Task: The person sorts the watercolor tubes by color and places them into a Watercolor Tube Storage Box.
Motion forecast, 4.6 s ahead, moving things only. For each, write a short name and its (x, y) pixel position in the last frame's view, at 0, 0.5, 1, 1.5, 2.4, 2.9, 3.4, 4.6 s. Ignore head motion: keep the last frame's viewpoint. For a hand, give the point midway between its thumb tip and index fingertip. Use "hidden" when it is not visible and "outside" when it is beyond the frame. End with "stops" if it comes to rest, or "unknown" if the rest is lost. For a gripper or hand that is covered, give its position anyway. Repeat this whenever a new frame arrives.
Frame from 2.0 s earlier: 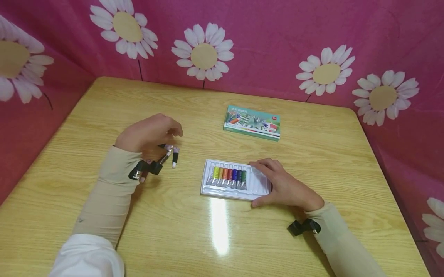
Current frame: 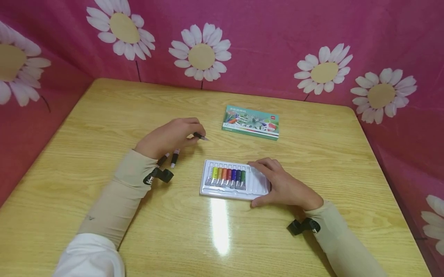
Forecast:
dark green watercolor tube: (199, 136) (224, 146) (239, 159) (247, 173) (248, 181) stops
left hand: (206, 143) (230, 151) (243, 162) (251, 172) (252, 176) (250, 176) (251, 176) (250, 170)

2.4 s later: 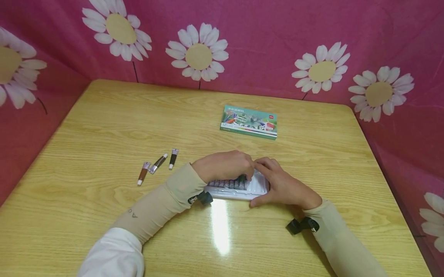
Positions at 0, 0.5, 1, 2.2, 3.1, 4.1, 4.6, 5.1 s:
left hand: (250, 175) (249, 176) (249, 176) (248, 170) (222, 154) (190, 144) (169, 152) (160, 159)

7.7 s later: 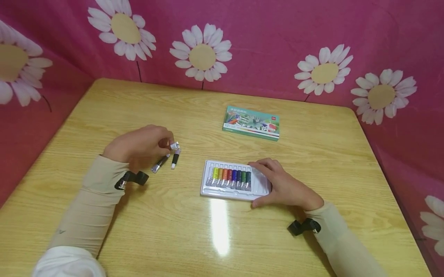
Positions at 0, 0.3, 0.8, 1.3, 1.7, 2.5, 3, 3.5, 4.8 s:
reddish-brown watercolor tube: (169, 146) (182, 146) (211, 151) (230, 159) (244, 163) (255, 177) (253, 183) stops
left hand: (177, 152) (190, 152) (218, 156) (236, 163) (248, 167) (259, 177) (257, 182) stops

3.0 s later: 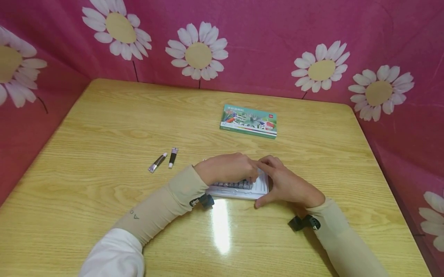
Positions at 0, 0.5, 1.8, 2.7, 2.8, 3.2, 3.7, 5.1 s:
dark brown watercolor tube: (158, 162) (158, 162) (158, 162) (158, 162) (158, 162) (158, 162) (157, 162) (180, 145)
left hand: (254, 180) (252, 179) (253, 179) (214, 144) (207, 142) (184, 137) (170, 152) (190, 144)

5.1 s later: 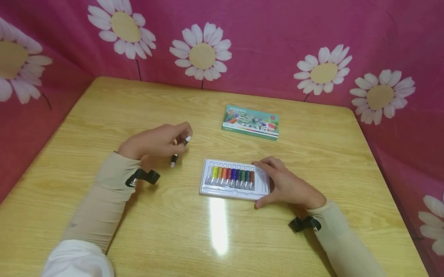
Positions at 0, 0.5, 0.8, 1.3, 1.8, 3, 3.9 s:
dark brown watercolor tube: (183, 144) (213, 147) (231, 155) (253, 166) (258, 172) (257, 177) (257, 183)
left hand: (192, 144) (222, 147) (239, 154) (259, 163) (261, 168) (263, 171) (262, 179)

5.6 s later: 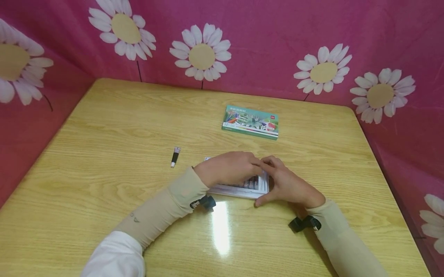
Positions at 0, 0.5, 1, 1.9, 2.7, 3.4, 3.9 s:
black watercolor tube: (175, 157) (175, 157) (175, 157) (177, 157) (195, 143) (206, 145) (222, 149)
left hand: (260, 174) (233, 153) (203, 144) (183, 156) (204, 145) (214, 148) (230, 151)

